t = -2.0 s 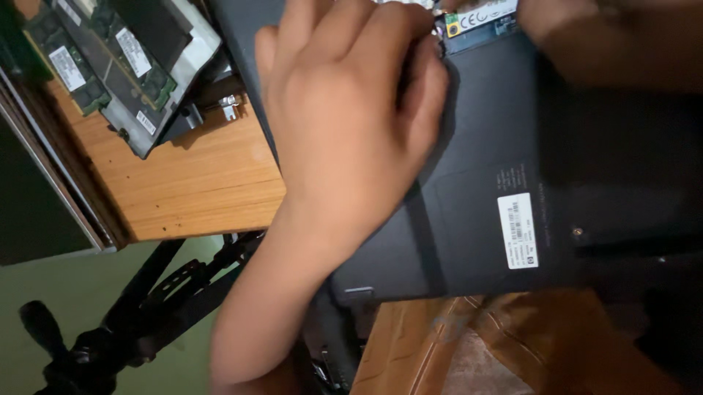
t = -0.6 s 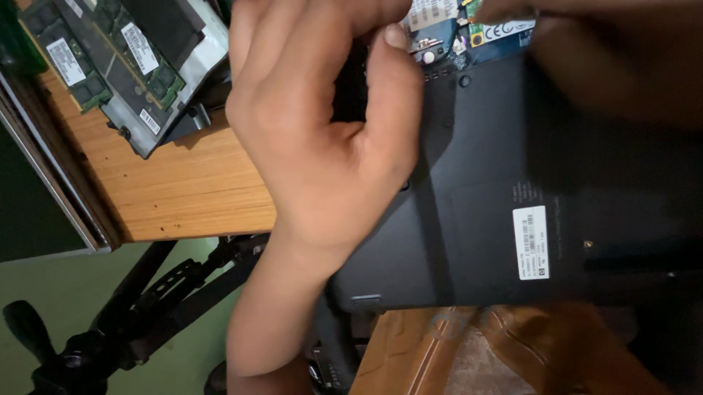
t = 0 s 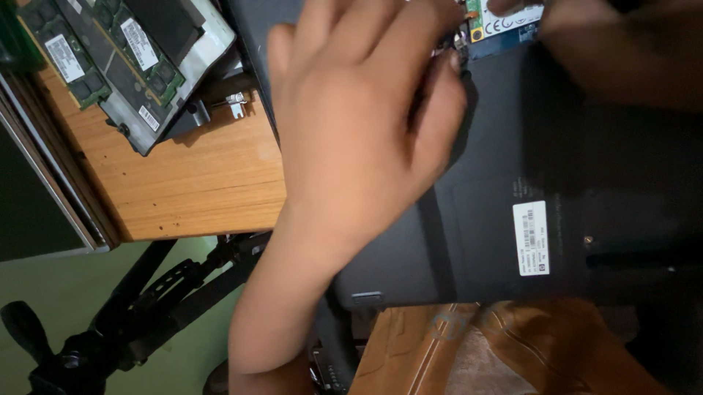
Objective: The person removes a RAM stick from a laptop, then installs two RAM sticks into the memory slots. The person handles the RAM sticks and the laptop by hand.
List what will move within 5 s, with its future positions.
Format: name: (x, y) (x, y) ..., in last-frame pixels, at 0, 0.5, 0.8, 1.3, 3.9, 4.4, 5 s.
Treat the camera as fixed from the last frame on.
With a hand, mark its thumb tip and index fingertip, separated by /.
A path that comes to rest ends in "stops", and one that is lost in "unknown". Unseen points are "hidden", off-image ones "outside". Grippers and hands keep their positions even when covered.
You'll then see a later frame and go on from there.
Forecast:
left hand: (430, 70)/(442, 32) (434, 78)/(443, 37) (440, 71)/(445, 39) (438, 73)/(436, 53) (449, 21)/(444, 8) (447, 24)/(446, 4) (467, 26)/(462, 18)
right hand: (523, 21)/(478, 14) (528, 22)/(476, 13) (509, 45)/(456, 16) (516, 50)/(452, 26) unknown

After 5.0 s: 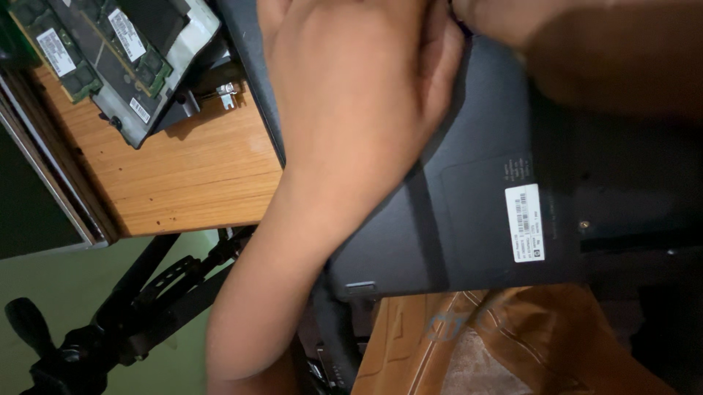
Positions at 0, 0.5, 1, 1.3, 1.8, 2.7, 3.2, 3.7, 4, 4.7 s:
left hand: (438, 14)/(433, 6) (432, 13)/(419, 13) (431, 3)/(412, 15) (436, 7)/(420, 13) (436, 9)/(417, 17) (428, 13)/(413, 18) (432, 14)/(420, 12) (423, 17)/outside (425, 19)/outside (428, 24)/(420, 6)
right hand: (511, 14)/(461, 9) (508, 15)/(459, 13) (508, 15)/(459, 13) (503, 18)/(454, 16) (502, 21)/(455, 18) (496, 23)/(449, 24) (497, 22)/(451, 23) (498, 24)/(451, 24) (495, 25)/(448, 25) (498, 19)/(451, 22)

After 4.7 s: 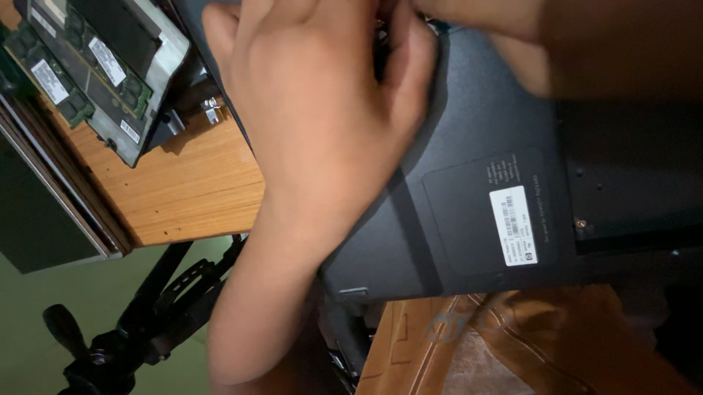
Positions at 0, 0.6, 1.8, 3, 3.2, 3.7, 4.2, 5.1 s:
left hand: (393, 24)/(382, 6) (401, 27)/(392, 15) (351, 30)/(365, 3) (382, 72)/(397, 39) (384, 92)/(409, 49) (384, 95)/(410, 59) (310, 113)/(342, 85) (84, 169)/(25, 148)
right hand: (482, 6)/(430, 14) (484, 2)/(433, 10) (499, 49)/(432, 10) outside outside outside outside outside

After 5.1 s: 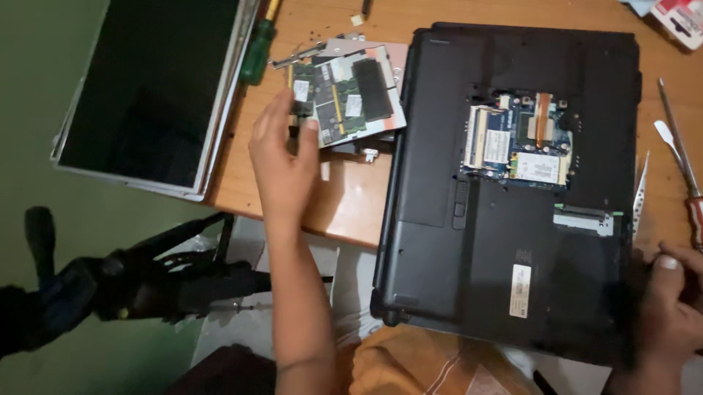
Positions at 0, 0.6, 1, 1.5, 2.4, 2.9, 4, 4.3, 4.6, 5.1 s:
green RAM stick with white label: (301, 91) (301, 83) (491, 185) (533, 194) (532, 139) (536, 142) (528, 142) stops
left hand: (309, 123)/(286, 92) (296, 96)/(288, 104) (462, 214)/(457, 198) (499, 232)/(489, 210) (475, 232)/(466, 209) (477, 233)/(468, 207) (475, 232)/(469, 213) (474, 234)/(469, 215) stops
right hand: (664, 268)/(661, 256) (683, 275)/(676, 267) (633, 267)/(625, 247) (552, 201)/(544, 198) (545, 135)/(546, 135) (549, 134)/(548, 135) (542, 131)/(541, 135) (544, 132)/(542, 132) (537, 129)/(541, 135) (525, 134)/(552, 151)

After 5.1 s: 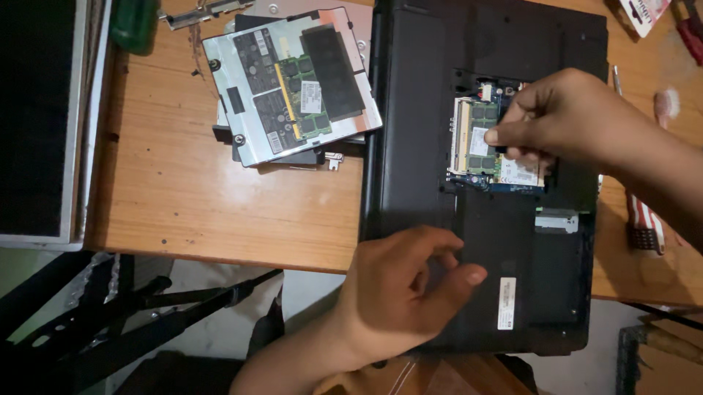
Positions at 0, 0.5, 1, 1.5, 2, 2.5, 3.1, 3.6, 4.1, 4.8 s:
left hand: (479, 273)/(456, 246) (477, 272)/(454, 253) (483, 272)/(455, 253) (488, 284)/(454, 264) (495, 285)/(463, 265) (492, 283)/(457, 263) (485, 283)/(454, 262) (485, 282)/(454, 260) (480, 283)/(454, 265) (484, 290)/(455, 269)
right hand: (487, 133)/(512, 152) (479, 133)/(509, 154) (486, 134)/(507, 150) (488, 138)/(506, 150) (495, 137)/(510, 148) (487, 138)/(505, 149) (487, 137)/(498, 147) stops

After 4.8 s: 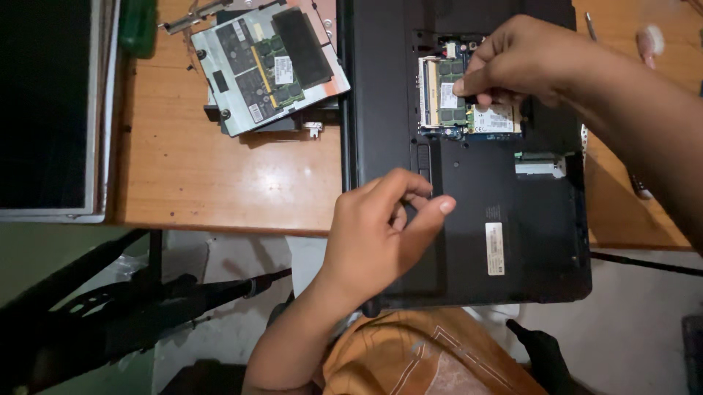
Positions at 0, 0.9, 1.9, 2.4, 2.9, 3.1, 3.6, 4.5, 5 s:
green RAM stick with white label: (451, 92) (448, 94) (445, 91) (445, 88) (440, 89) (440, 91) (439, 92) (442, 91) (512, 81)
right hand: (460, 90)/(475, 96) (451, 90)/(475, 99) (450, 90)/(474, 99) (443, 87)/(472, 94) (453, 81)/(461, 103) (456, 74)/(462, 89) (445, 80)/(458, 97) (442, 85)/(465, 109) (529, 81)/(528, 100)

